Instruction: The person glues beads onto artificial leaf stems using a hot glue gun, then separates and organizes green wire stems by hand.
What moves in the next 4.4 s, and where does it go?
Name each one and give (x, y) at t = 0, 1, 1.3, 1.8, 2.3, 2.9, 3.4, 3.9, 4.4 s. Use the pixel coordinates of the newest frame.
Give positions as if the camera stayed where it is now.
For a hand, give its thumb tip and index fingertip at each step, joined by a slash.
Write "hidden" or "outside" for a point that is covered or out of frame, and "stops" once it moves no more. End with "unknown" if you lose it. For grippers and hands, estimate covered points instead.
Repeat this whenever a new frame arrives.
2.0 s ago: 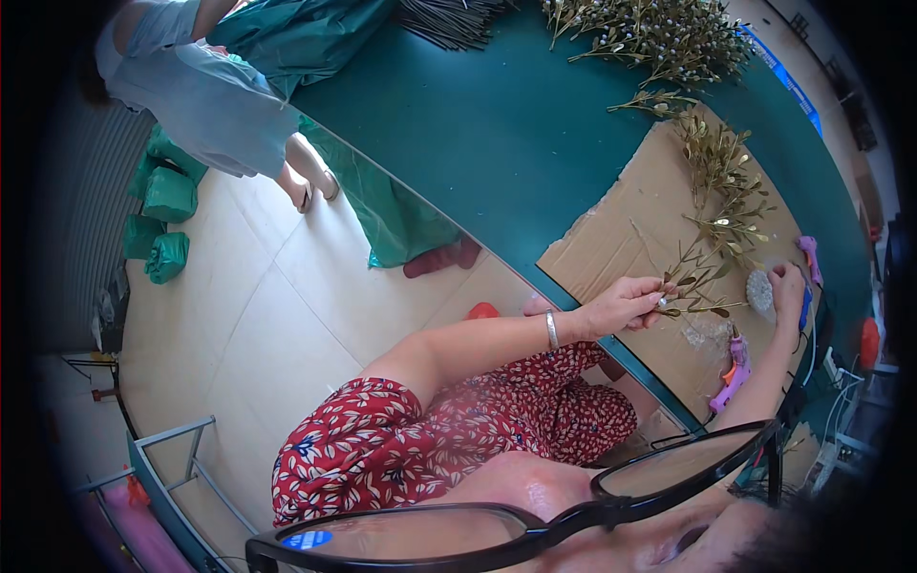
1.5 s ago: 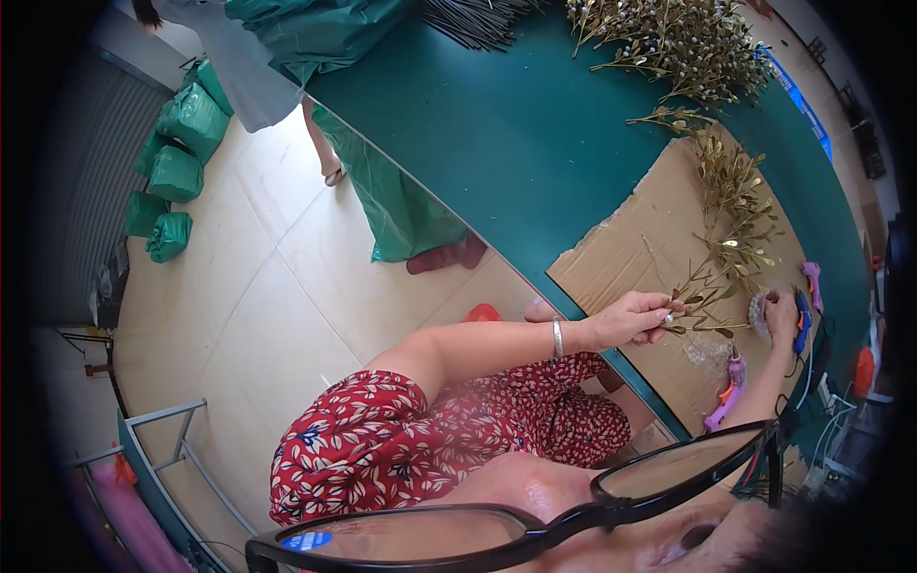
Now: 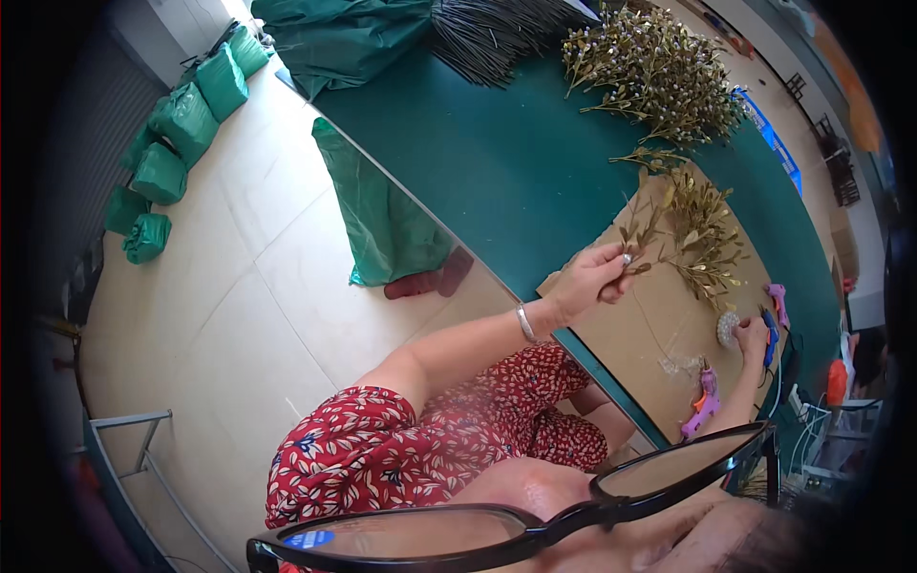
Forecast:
gold leaf sprig: (636, 241) (358, 17) (420, 7) (343, 17) (351, 13) (360, 11) (357, 10) (406, 18) (639, 288)
left hand: (623, 260)/(642, 252) (356, 37)/(367, 28) (417, 34)/(428, 26) (343, 31)/(351, 24) (349, 33)/(361, 27) (360, 32)/(369, 27) (357, 27)/(366, 21) (402, 45)/(412, 39) (615, 303)/(632, 298)
right hand: (739, 327)/(744, 324) (736, 326)/(735, 325) (734, 327)/(734, 325) (736, 329)/(736, 327) (739, 336)/(738, 336) (736, 334)/(737, 333) (737, 334)/(737, 333) (754, 338)/(756, 333) (681, 380)/(683, 367)

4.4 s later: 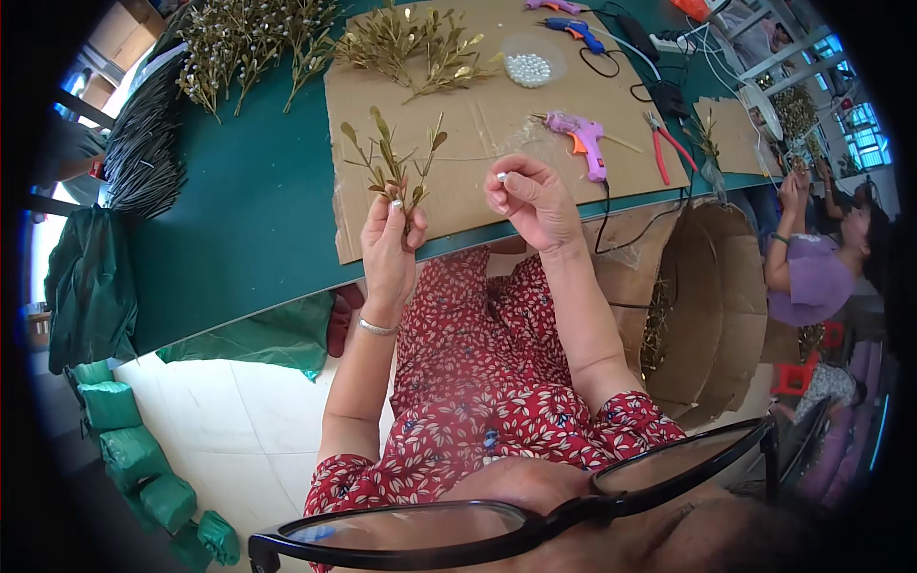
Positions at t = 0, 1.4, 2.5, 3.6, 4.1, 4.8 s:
gold leaf sprig: (396, 168) (438, 163) (455, 166) stops
left hand: (394, 204)/(405, 179) (433, 194)/(435, 170) (439, 198)/(438, 175) stops
right hand: (512, 179)/(499, 167) (499, 188)/(488, 178) (490, 169)/(482, 162) stops

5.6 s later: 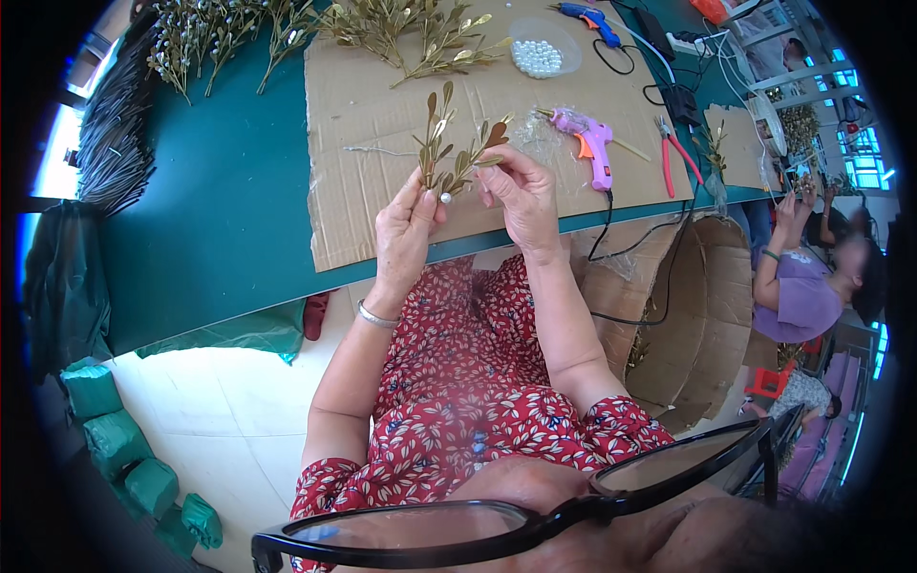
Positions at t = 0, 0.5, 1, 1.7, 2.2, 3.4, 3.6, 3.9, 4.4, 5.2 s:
gold leaf sprig: (449, 153) (446, 150) (439, 152) (435, 150) (433, 153) (449, 114) (461, 122) (464, 125) (474, 125) (456, 126)
white pearl bead: hidden (470, 165) (460, 171) (453, 165) (449, 169) hidden hidden hidden hidden (458, 130)
right hand: (482, 169)/(477, 159) (476, 172)/(473, 159) (464, 177)/(469, 165) (458, 174)/(459, 162) (453, 176)/(459, 167) (437, 163)/(435, 158) (440, 170)/(440, 165) (444, 177)/(445, 172) (459, 175)/(459, 167) (436, 180)/(437, 172)

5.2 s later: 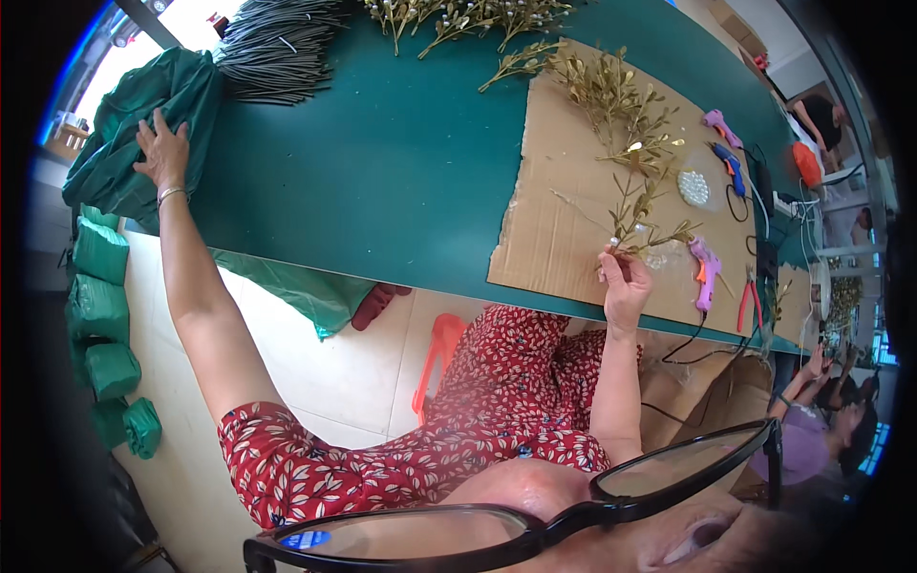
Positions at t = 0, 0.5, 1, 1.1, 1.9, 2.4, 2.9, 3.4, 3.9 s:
gold leaf sprig: (639, 222) (605, 211) (644, 227) (656, 238) (620, 207) (603, 207) (610, 225) (615, 236) (622, 227)
pink glue gun with orange trigger: (706, 264) (706, 264) (706, 264) (706, 264) (706, 266) (748, 279) (710, 326) (706, 321) (706, 319)
white pearl bead: (639, 226) (590, 215) (647, 229) (657, 242) (631, 227) (615, 218) hidden hidden hidden
left hand: (180, 128)/(156, 120) (240, 182)/(219, 170) (609, 260)/(617, 247) (630, 271)/(639, 263) (600, 242)/(610, 239) (591, 245)/(599, 231) (590, 255)/(597, 231) (597, 262)/(595, 226) (600, 260)/(597, 223)
right hand: (606, 255)/(608, 249) (588, 257)/(589, 252) (618, 279)/(615, 270) (631, 292)/(628, 282) (702, 291)/(712, 287) (728, 292)/(731, 283) (692, 345)/(690, 330) (684, 338)/(681, 328) (688, 339)/(686, 326)

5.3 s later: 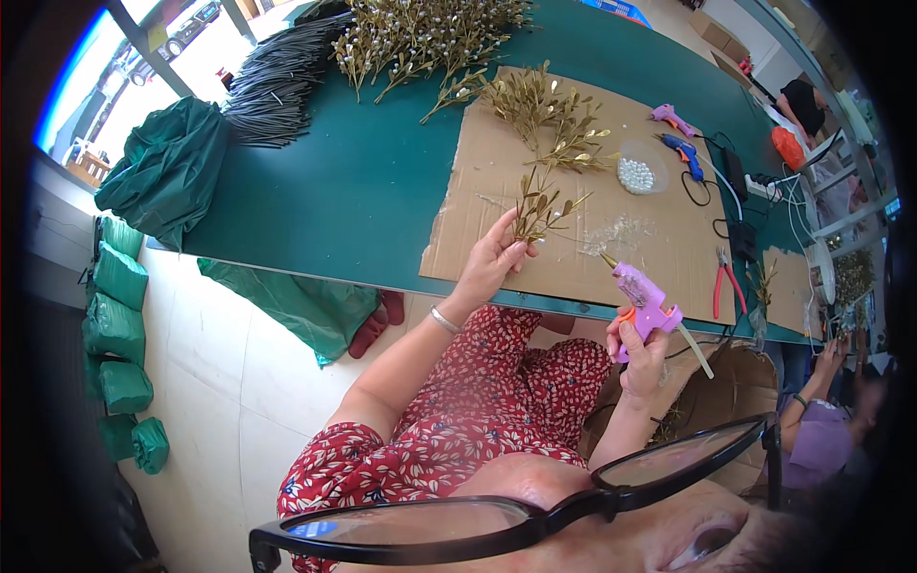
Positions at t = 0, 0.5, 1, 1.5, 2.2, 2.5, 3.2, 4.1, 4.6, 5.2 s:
gold leaf sprig: (540, 212) (541, 214) (544, 229) (546, 236) (546, 238) (546, 238) (546, 237) (537, 222) (549, 218) (540, 218)
pink glue gun with orange trigger: (645, 298) (650, 302) (647, 293) (646, 290) (645, 293) (645, 291) (646, 287) (655, 252) stops
left hand: (522, 244)/(515, 209) (524, 245)/(520, 213) (524, 258)/(522, 220) (526, 262)/(523, 222) (525, 263)/(523, 224) (526, 264)/(524, 223) (524, 262)/(522, 224) (519, 251)/(516, 215) (527, 251)/(523, 214) (521, 247)/(520, 215)
right hand: (627, 322)/(626, 310) (630, 323)/(628, 313) (632, 312)/(626, 309) (631, 308)/(627, 305) (628, 313)/(623, 301) (629, 309)/(622, 299) (632, 308)/(624, 302) (672, 194)/(676, 190) (640, 166)/(640, 164) (628, 227)/(623, 213)

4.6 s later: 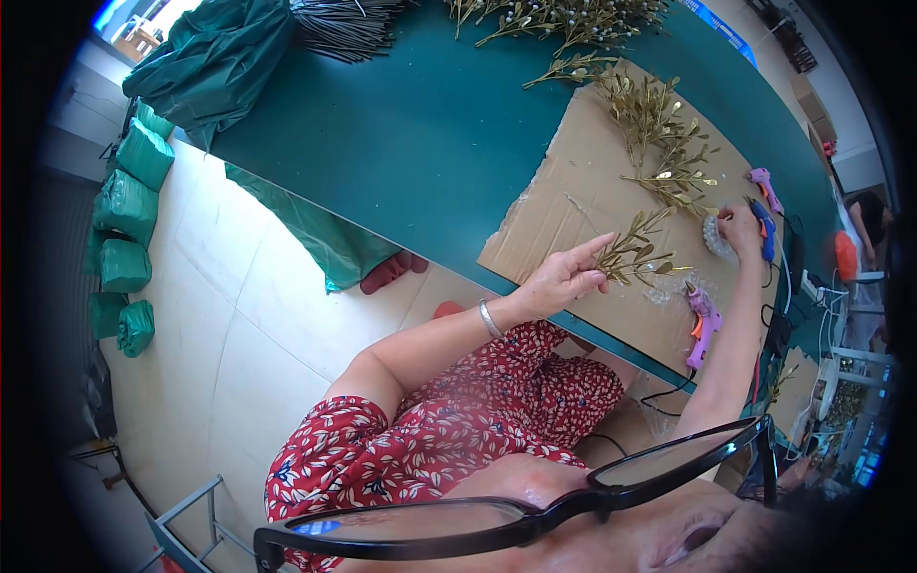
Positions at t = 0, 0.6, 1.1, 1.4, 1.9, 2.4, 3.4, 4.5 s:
gold leaf sprig: (633, 252) (623, 246) (617, 242) (615, 247) (617, 249) (619, 253) (624, 260) (623, 260)
white pearl bead: hidden (700, 290) (664, 299) (653, 285) (657, 284) (669, 283) stops
right hand: (721, 222)/(721, 218) (703, 297)/(704, 280) (669, 305)/(667, 292) (655, 291)/(656, 278) (658, 289)/(659, 277) (670, 290)/(673, 278) (668, 291)/(668, 288) (667, 290)/(664, 288)

